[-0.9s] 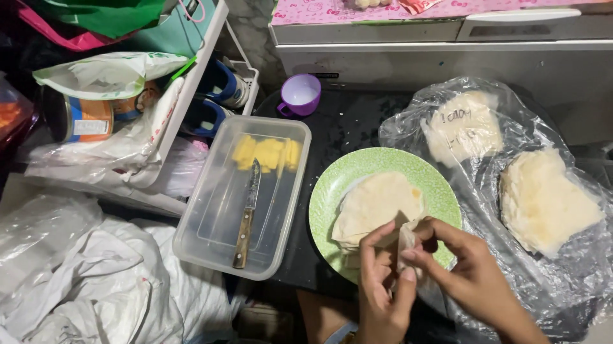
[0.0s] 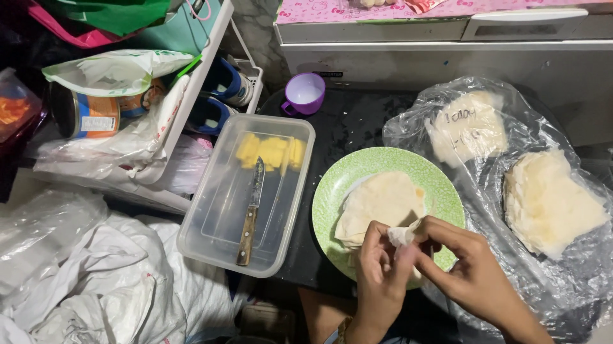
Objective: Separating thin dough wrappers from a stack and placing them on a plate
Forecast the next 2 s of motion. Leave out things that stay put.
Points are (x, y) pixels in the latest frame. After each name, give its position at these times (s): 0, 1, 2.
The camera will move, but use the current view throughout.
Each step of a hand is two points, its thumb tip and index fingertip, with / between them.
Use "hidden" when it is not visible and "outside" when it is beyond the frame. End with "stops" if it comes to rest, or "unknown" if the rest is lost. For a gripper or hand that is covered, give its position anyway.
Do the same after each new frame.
thin dough wrapper: (403, 239) (418, 257) (412, 247)
left hand: (411, 244)/(403, 248) (409, 252)/(412, 260) (355, 225)/(361, 218)
right hand: (409, 251)/(417, 260) (425, 244)/(432, 258) (462, 234)/(463, 214)

